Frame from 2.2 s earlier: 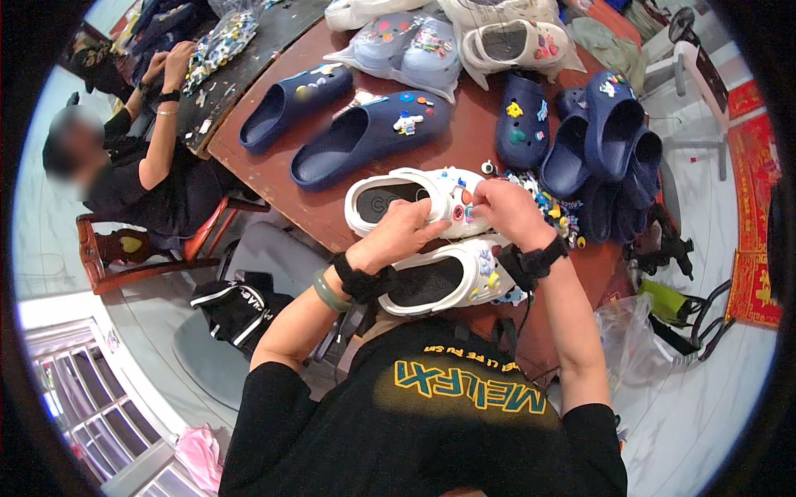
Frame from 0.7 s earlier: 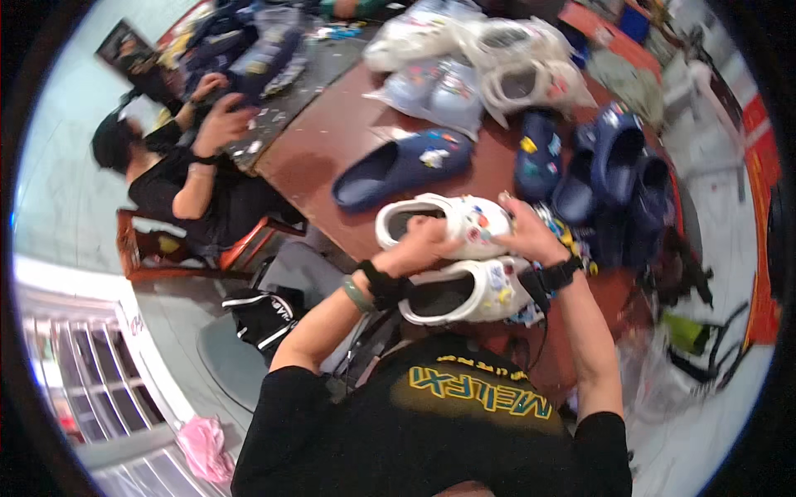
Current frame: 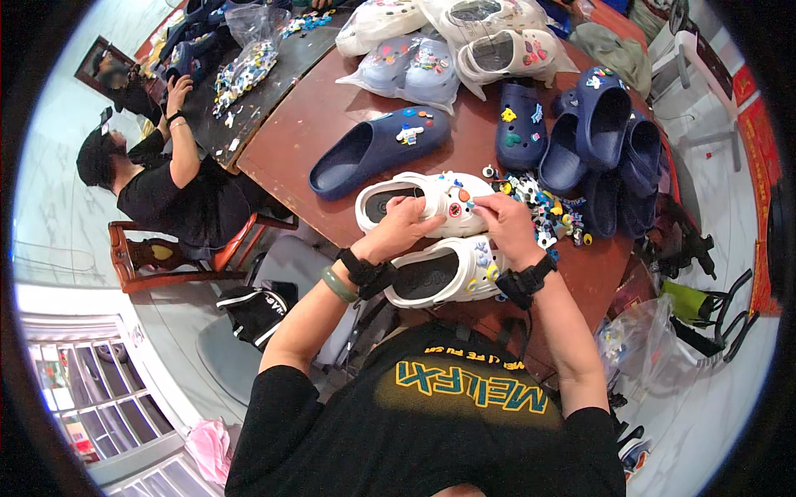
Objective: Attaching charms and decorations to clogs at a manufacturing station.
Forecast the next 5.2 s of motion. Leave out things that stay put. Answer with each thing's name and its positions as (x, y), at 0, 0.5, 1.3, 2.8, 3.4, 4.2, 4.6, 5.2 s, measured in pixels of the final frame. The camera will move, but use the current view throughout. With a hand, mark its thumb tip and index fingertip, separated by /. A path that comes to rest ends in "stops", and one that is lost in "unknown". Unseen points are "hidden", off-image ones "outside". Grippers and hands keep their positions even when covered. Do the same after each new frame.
white clog with charms: (425, 201) (422, 200) (426, 212) (298, 88) (295, 93) (292, 103) stops
white clog with charms: (448, 271) (448, 271) (459, 274) (338, 109) (339, 102) (332, 107) stops
navy blue clog: (603, 117) (603, 117) (603, 117) (603, 117) (603, 117) (603, 117) (592, 118) (428, 238)
left hand: (441, 222)/(440, 218) (440, 224)/(440, 218) (452, 261)/(441, 231) (300, 106)/(291, 114) (324, 104)/(308, 85) (522, 124)/(501, 118) (576, 134)/(568, 122) (375, 243)/(389, 230)
right hand: (476, 212)/(475, 204) (473, 219)/(474, 211) (537, 268)/(541, 262) (536, 269)/(541, 264) (535, 269)/(539, 264) (532, 270)/(536, 263) (523, 271)/(529, 264) (489, 295)/(490, 275)

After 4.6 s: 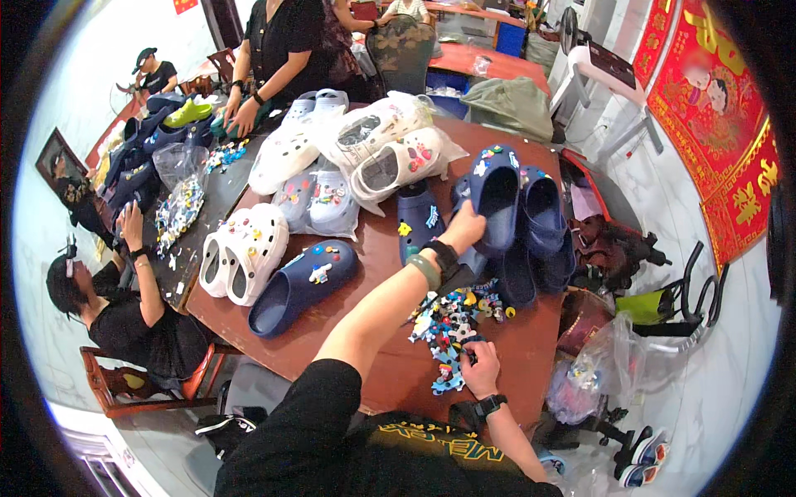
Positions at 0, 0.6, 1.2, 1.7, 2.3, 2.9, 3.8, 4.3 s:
navy blue clog: (495, 199) (362, 352) (379, 362) (382, 370) (383, 366) stops
blue Alice banner charm: hidden (382, 344) (407, 373) (423, 380) (425, 377) (425, 376) (419, 376) (419, 376)
left hand: (483, 220)/(476, 208) (321, 363)/(331, 350) (339, 351)/(340, 339) (408, 375)/(400, 374) (408, 367)/(401, 366) (408, 375)/(417, 361) (402, 366)/(394, 367) (403, 365)/(395, 367)
right hand: (465, 355)/(467, 348) (436, 385)/(430, 369) (451, 372)/(454, 361) (429, 355)/(435, 338) (422, 351)/(432, 349) (432, 365)/(433, 347) (432, 336)/(434, 330) (411, 346)/(410, 324)

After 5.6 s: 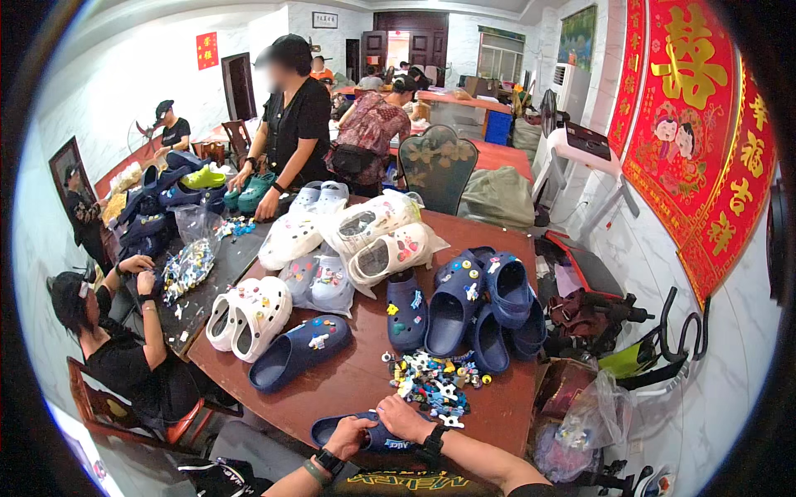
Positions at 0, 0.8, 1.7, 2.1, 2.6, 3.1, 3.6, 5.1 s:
navy blue clog: (371, 432) (370, 431) (366, 425) (368, 428) (357, 418) (363, 416) stops
left hand: (375, 423)/(370, 424) (393, 441)/(395, 433) (363, 450)/(375, 428) (374, 446)/(385, 434) (371, 426)/(380, 418) (377, 429)/(384, 428) (378, 430)/(385, 423) (379, 433)/(386, 420)
right hand: (377, 415)/(378, 412) (400, 402)/(405, 387) (366, 436)/(381, 428) (376, 438)/(395, 436) (391, 414)/(408, 407) (389, 403)/(410, 386) (390, 398)/(412, 394) (390, 397)/(407, 393)

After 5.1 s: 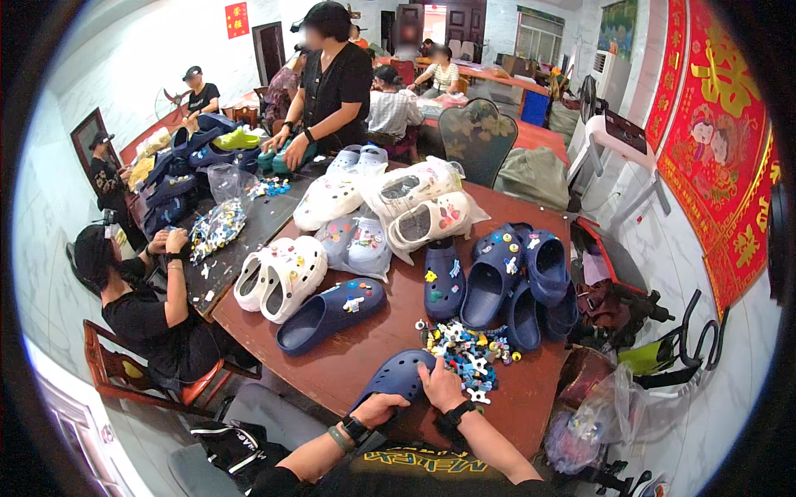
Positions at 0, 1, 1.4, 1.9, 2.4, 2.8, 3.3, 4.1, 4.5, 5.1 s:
left hand: (408, 403)/(415, 390) (416, 398)/(422, 390) (417, 395)/(421, 386) (421, 385)/(417, 389) (423, 385)/(412, 393) (413, 389)/(411, 382) (404, 391)/(403, 384) (403, 391)/(402, 387) (405, 391)/(405, 384) (408, 386)/(406, 378)
right hand: (421, 367)/(437, 364) (447, 368)/(459, 371) (457, 380)/(465, 365) (467, 369)/(478, 371) (462, 398)/(456, 387) (456, 411)/(455, 400) (459, 417)/(457, 408) (468, 431)/(472, 427) (472, 435)/(475, 436) (472, 433)/(477, 434)

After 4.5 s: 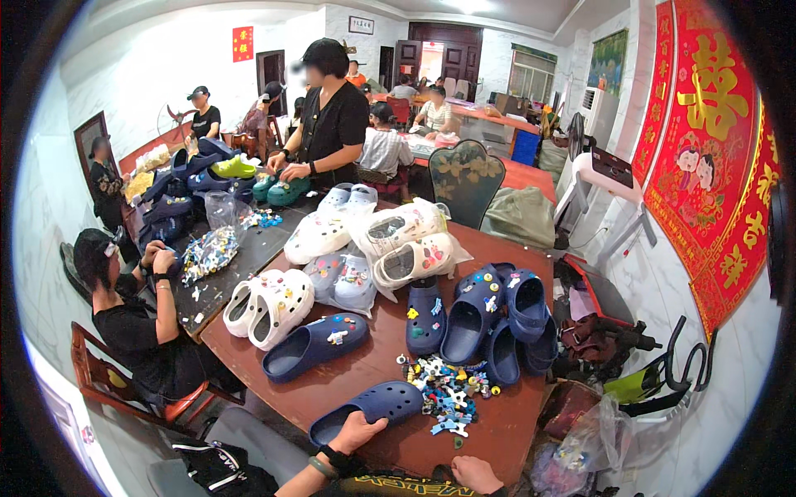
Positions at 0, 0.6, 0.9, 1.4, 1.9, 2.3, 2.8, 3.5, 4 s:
navy blue clog: (368, 409) (369, 408) (373, 409) (365, 413) (368, 410) (363, 407) (352, 402) (339, 403) (339, 403)
left hand: (385, 421)/(386, 415) (388, 417)/(387, 409) (396, 414)/(388, 414) (386, 418)/(385, 415) (377, 414)/(375, 411) (370, 409)/(370, 406) (355, 405)/(344, 398) (385, 459)/(344, 463) (377, 449)/(340, 449)
right hand: (453, 465)/(456, 467) (453, 463)/(458, 464) (462, 466)/(467, 464) (453, 481)/(456, 478) outside/(493, 488) outside/(488, 487) outside/(528, 494) outside outside

